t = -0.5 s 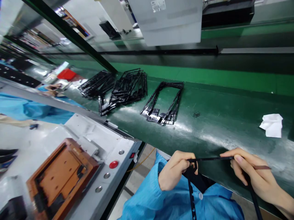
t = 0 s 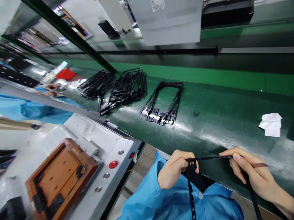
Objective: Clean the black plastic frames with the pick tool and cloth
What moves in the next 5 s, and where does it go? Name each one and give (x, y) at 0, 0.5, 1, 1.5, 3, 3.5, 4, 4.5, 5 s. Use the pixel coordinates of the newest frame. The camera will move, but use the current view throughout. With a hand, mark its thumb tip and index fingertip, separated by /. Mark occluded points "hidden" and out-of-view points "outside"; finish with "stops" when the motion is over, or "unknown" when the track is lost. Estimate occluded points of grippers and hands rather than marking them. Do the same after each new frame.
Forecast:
black plastic frame: (223, 192) (224, 191) (225, 191) (224, 192) (226, 188) (239, 184) (239, 189) (234, 183) (234, 183)
pink metal pick tool: (252, 163) (251, 161) (257, 163) (257, 164) (258, 158) outside (235, 146) (223, 143) (223, 144)
left hand: (190, 166)/(197, 175) (189, 168)/(199, 174) (194, 160)/(200, 175) (191, 164)/(198, 176) (196, 165)/(206, 160) (206, 148)/(207, 143) (211, 157)/(205, 146) stops
right hand: (235, 156)/(222, 155) (235, 154)/(222, 154) (238, 155)/(224, 154) (237, 156)/(223, 155) (240, 147)/(226, 149) (279, 135)/(259, 134) (218, 144)/(217, 145) (210, 143)/(210, 146) (211, 144)/(210, 148)

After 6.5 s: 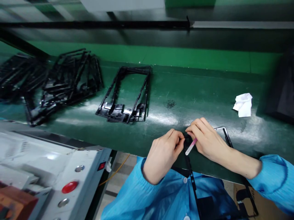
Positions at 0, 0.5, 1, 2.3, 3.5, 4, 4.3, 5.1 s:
black plastic frame: (217, 174) (218, 175) (215, 176) (212, 169) stops
pink metal pick tool: (192, 145) (191, 146) (218, 144) (199, 137) stops
left hand: (180, 139)/(181, 142) (177, 142)/(179, 147) (182, 145)/(179, 140) (188, 147)/(182, 137) (192, 155)/(183, 137) (191, 154)/(182, 137) unknown
right hand: (192, 132)/(187, 135) (191, 132)/(188, 135) (209, 139)/(193, 133) (188, 137)/(186, 144) (187, 139)/(187, 144) stops

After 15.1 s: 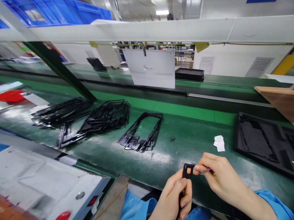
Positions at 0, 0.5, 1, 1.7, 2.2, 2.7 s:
black plastic frame: (206, 196) (204, 188) (177, 172) (150, 182) (189, 164) (218, 183)
pink metal pick tool: (207, 170) (206, 151) (228, 131) (200, 153) (215, 141) (239, 175)
white cloth: (219, 143) (219, 143) (219, 143) (195, 152) (210, 156) (231, 189)
left hand: (189, 178)/(196, 173) (173, 183)/(187, 178) (163, 167)/(164, 169) (142, 163)/(150, 170) (164, 151)/(171, 164) (177, 146)/(169, 137)
right hand: (201, 164)/(197, 175) (198, 148)/(201, 160) (220, 130)/(220, 134) (198, 151)/(198, 152) (211, 146)/(204, 145) (231, 174)/(233, 181)

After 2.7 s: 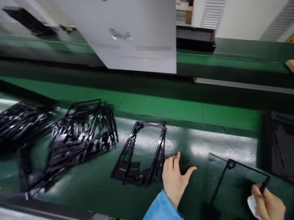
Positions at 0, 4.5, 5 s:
black plastic frame: (237, 194) hidden outside
white cloth: (253, 205) hidden outside
left hand: (192, 165)/(179, 152) outside unknown

